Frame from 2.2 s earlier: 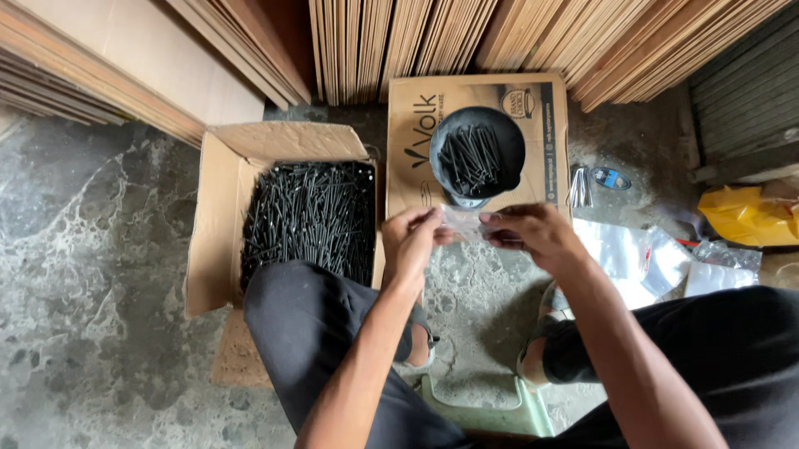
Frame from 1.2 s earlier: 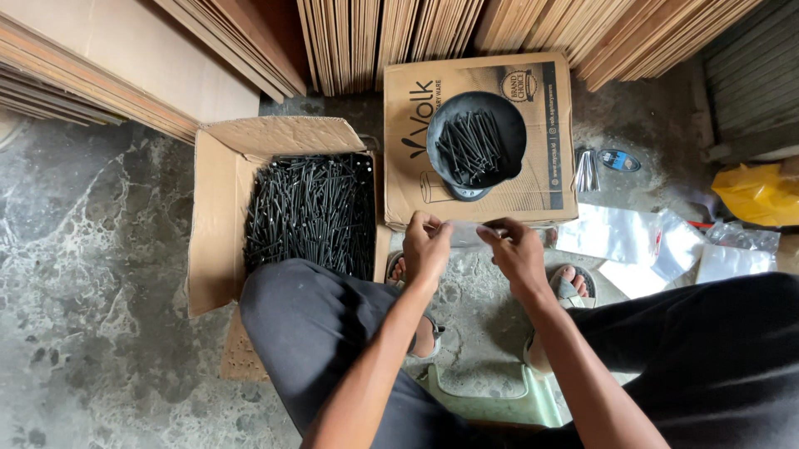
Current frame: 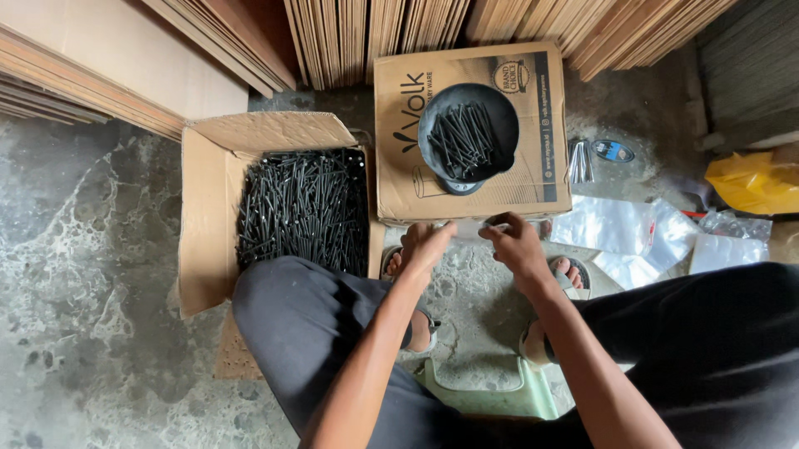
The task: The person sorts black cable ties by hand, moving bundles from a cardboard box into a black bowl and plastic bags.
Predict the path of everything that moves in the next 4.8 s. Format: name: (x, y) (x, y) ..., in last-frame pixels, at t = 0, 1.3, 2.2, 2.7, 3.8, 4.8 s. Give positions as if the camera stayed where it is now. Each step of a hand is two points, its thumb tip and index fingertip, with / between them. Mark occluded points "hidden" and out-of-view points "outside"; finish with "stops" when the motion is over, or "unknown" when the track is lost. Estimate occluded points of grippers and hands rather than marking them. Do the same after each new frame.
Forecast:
small clear plastic bag: (467, 229) (447, 222) (440, 186) (444, 191) (422, 196) (423, 191)
bunch of black cable ties: hidden hidden hidden (469, 145) (424, 191) (423, 186)
left hand: (460, 231)/(445, 244) (422, 217)/(441, 198) (418, 194)/(420, 186) (425, 196)/(424, 189) (399, 188)/(412, 183) (398, 184)/(411, 172)
right hand: (480, 230)/(484, 224) (475, 216)/(467, 219) (455, 144)/(467, 138) (467, 149)/(476, 156) (444, 200)/(447, 198) (443, 194)/(441, 193)

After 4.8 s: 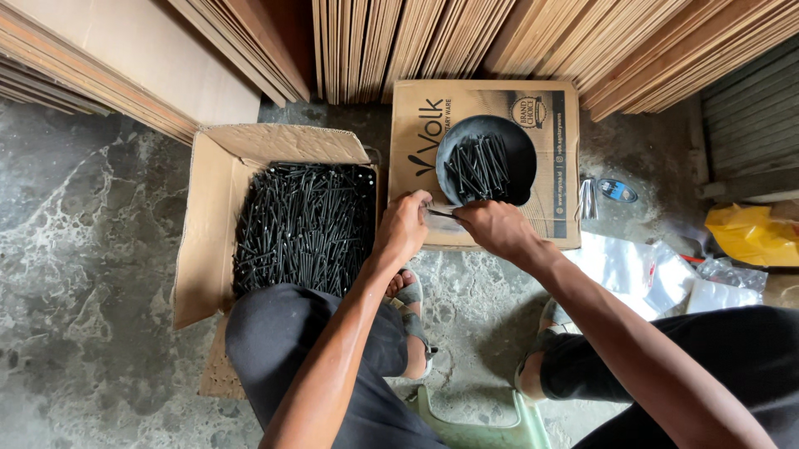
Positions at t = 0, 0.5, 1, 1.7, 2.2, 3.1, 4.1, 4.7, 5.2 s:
bunch of black cable ties: (442, 215) (438, 219) (469, 214) (474, 211) (435, 216) (482, 218) (441, 219) (439, 223) (437, 224)
left hand: (419, 212)/(432, 200) (415, 218)/(429, 199) (412, 211)/(422, 198) (409, 218)/(419, 209) (408, 218)/(418, 191) (419, 218)/(422, 209) (414, 228)/(415, 229) (411, 222)/(416, 229) (414, 224)/(422, 226)
right hand: (462, 225)/(460, 224) (462, 226)/(456, 232) (458, 201)/(453, 194) (467, 197)/(467, 190) (443, 223)/(442, 220) (474, 236)/(474, 228) (456, 229)/(451, 224) (465, 231)/(472, 244) (467, 226)/(471, 237)

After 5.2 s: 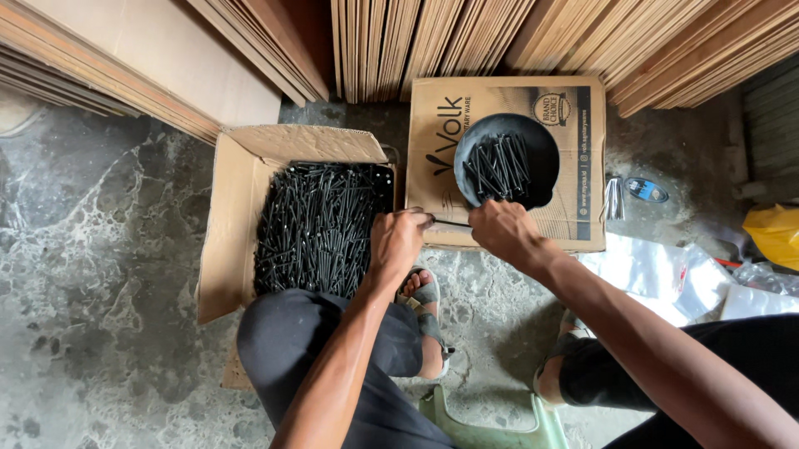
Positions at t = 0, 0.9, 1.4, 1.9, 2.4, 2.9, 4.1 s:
small clear plastic bag: (451, 226) (457, 223) (459, 220) (460, 219) (455, 214) (465, 217) (458, 222)
bunch of black cable ties: hidden hidden hidden hidden hidden (500, 176) (462, 222)
right hand: (484, 227)/(488, 238) (489, 224)/(495, 233) (491, 224)/(495, 237) (485, 222)/(471, 225) (483, 222)/(470, 220) (493, 186)/(503, 187) (483, 233)/(482, 228)

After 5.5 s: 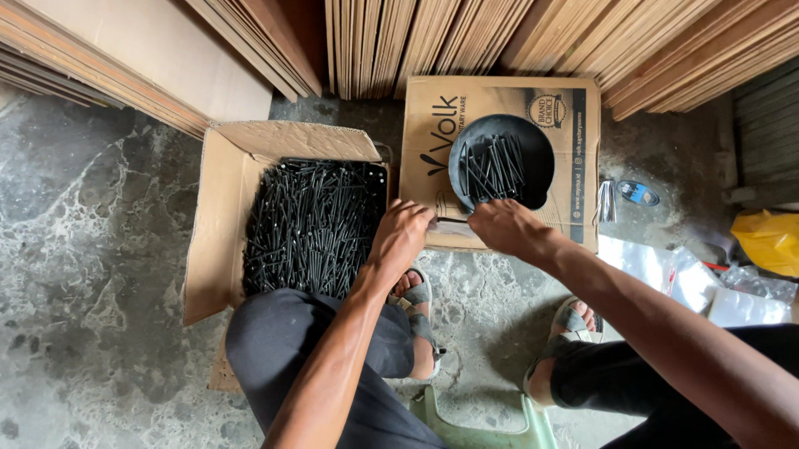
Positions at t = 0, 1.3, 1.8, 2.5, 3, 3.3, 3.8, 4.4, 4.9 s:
small clear plastic bag: (452, 227) (459, 223) (461, 223) (465, 226) (462, 225) (457, 221) (454, 224) (466, 226) (468, 220)
left hand: (426, 223)/(429, 226) (422, 224)/(434, 219) (426, 227)/(440, 225) (428, 225)/(441, 228) (428, 226)/(442, 220) (441, 218)/(437, 219) (439, 216)/(443, 216) (434, 239)/(456, 223) (432, 232)/(440, 228)
right hand: (480, 220)/(489, 231) (489, 215)/(489, 220) (490, 218)/(487, 223) (483, 218)/(481, 219) (494, 221)/(483, 223) (489, 219)/(471, 222) (476, 230)/(481, 235) (488, 218)/(479, 222) (488, 216)/(476, 217)

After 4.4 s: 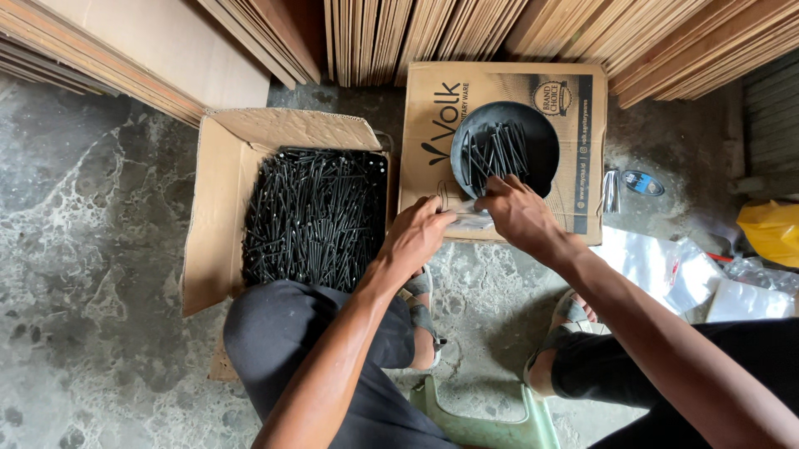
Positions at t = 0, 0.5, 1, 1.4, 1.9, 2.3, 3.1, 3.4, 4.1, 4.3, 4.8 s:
small clear plastic bag: (467, 217) (470, 211) (462, 210) (469, 206) (470, 206) (470, 206) (465, 209) (457, 208) (448, 217) (446, 217) (456, 210)
bunch of black cable ties: hidden hidden hidden hidden (501, 148) (503, 145) (496, 198) (460, 192) (449, 211) (447, 210) hidden
left hand: (435, 231)/(457, 214) (433, 224)/(441, 219) (437, 225)/(438, 219) (442, 224)/(441, 224) (451, 226)/(451, 230) (447, 226)/(452, 228) (436, 222)/(438, 227) (434, 219)/(435, 224) (433, 211)/(435, 219) (432, 213)/(435, 216) (429, 207)/(430, 213)
right hand: (489, 210)/(480, 213) (489, 207)/(478, 208) (482, 200)/(467, 200) (510, 175)/(509, 169) (490, 153)/(505, 150) (491, 155)/(504, 152) (489, 189)/(488, 176) (463, 198)/(462, 188) (467, 218)/(470, 222) (457, 223)/(460, 224) (475, 213)/(472, 217)

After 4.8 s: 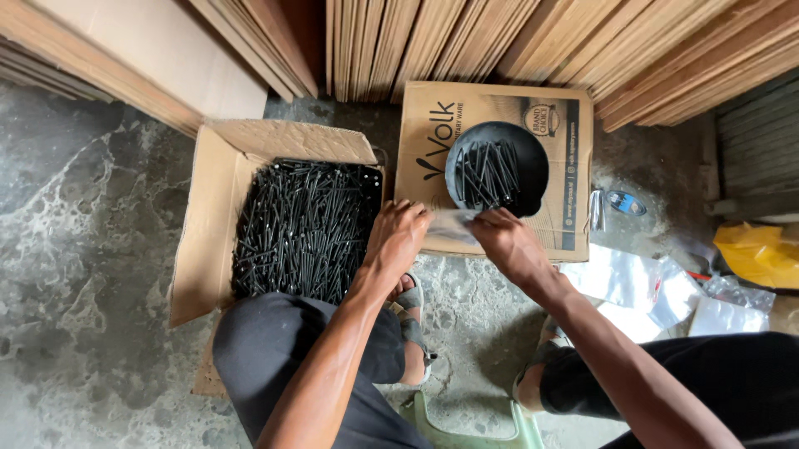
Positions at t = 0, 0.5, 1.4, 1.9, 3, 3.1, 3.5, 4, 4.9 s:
bunch of black cable ties: hidden hidden (494, 191) (464, 228) (449, 226) (447, 227) hidden hidden hidden
left hand: (425, 222)/(425, 227) (425, 231)/(425, 232) (424, 230)/(428, 226) (429, 229)/(427, 235) (425, 230)/(424, 231) (425, 229)/(423, 231) (425, 224)/(422, 223) (428, 231)/(429, 232) (420, 243)/(431, 236)
right hand: (469, 228)/(465, 232) (488, 192)/(491, 191) (487, 205)/(499, 206) (489, 237)/(492, 238) (455, 232)/(459, 231) (457, 237)/(462, 232) (466, 233)/(468, 236) (455, 249)/(459, 241) (498, 200)/(506, 205)

